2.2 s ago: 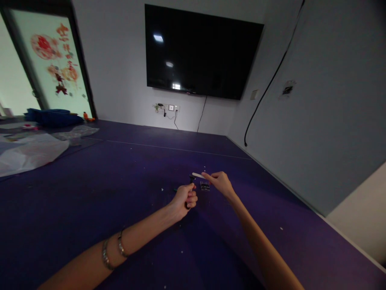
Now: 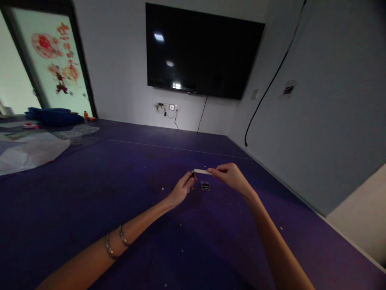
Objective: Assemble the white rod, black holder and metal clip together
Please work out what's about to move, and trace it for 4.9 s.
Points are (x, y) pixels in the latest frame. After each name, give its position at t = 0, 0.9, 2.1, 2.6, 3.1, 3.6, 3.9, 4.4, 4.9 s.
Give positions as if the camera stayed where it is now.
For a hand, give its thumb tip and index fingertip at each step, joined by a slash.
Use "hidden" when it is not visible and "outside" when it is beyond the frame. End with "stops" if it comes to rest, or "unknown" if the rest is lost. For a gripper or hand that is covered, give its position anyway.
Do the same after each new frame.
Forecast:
black and silver razor handle: (191, 180) (189, 183) (189, 180) (190, 184) (180, 173) (183, 175) (185, 176) (185, 177) (188, 181)
white rod-shaped brush: (210, 173) (202, 190) (194, 204) (198, 199) (206, 191) (206, 193) (198, 200) stops
left hand: (195, 178)/(196, 182) (194, 179)/(193, 182) (196, 179)/(194, 181) (197, 181)/(195, 182) (186, 168)/(185, 170) (191, 170)/(189, 172) (191, 172)/(190, 174) (192, 173)/(191, 175) (195, 177)/(193, 179)
right hand: (209, 170)/(216, 180) (195, 180)/(195, 184) (193, 192)/(192, 198) (197, 188)/(198, 195) (208, 180)/(202, 182) (203, 180)/(205, 189) (199, 190)/(201, 193) (202, 184)/(204, 189) (207, 185)/(205, 184)

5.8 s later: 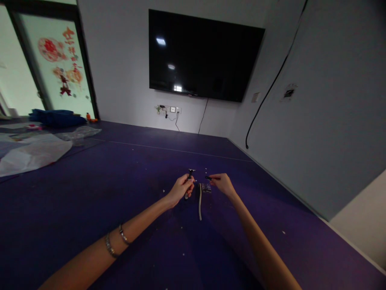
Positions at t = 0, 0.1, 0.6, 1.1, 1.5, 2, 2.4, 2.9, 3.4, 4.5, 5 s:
small razor blade cartridge: (208, 177) (208, 177) (205, 174) (199, 172) (197, 172) (196, 172) (197, 172) (196, 173) (197, 173) (193, 163) (194, 163)
left hand: (195, 180)/(194, 182) (195, 179)/(194, 182) (193, 179)/(196, 180) (201, 190)/(195, 187) (201, 189)/(194, 187) (201, 190)/(194, 187) (201, 189)/(194, 186) (201, 189)/(194, 187) (201, 188)/(194, 186) (194, 175)/(195, 174) (192, 173)/(196, 173)
right hand: (213, 179)/(208, 177) (213, 180)/(207, 176) (211, 178)/(204, 173) (205, 174)/(198, 169) (205, 175)/(197, 169) (204, 175)/(197, 167) (204, 175)/(197, 166) (204, 176)/(197, 167) (204, 175)/(196, 166) (205, 170)/(202, 165) (189, 185)/(190, 191)

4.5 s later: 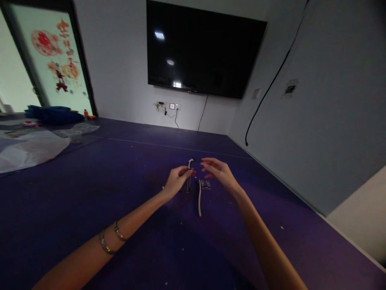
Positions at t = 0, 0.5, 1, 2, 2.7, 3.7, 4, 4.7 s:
black and silver razor handle: (189, 175) (188, 177) (193, 182) (192, 193) stops
small razor blade cartridge: (192, 160) (193, 160) (191, 170) (192, 181) hidden hidden hidden hidden
dark plastic cartridge cover: hidden (179, 190) (179, 190) (179, 189) (184, 185) (191, 178) (205, 181) (205, 183)
left hand: (194, 171)/(195, 171) (191, 170)/(196, 169) (185, 180)/(185, 179) (173, 189)/(175, 190) (179, 185)/(183, 188) (193, 183)/(194, 178) (203, 185)/(205, 178) (204, 189)/(204, 184)
right hand: (204, 167)/(202, 161) (188, 182)/(190, 188) (193, 185)/(194, 191) (194, 189)/(196, 195) (192, 186)/(187, 181) (211, 179)/(208, 178) (211, 181)/(208, 180) (209, 184)/(206, 182)

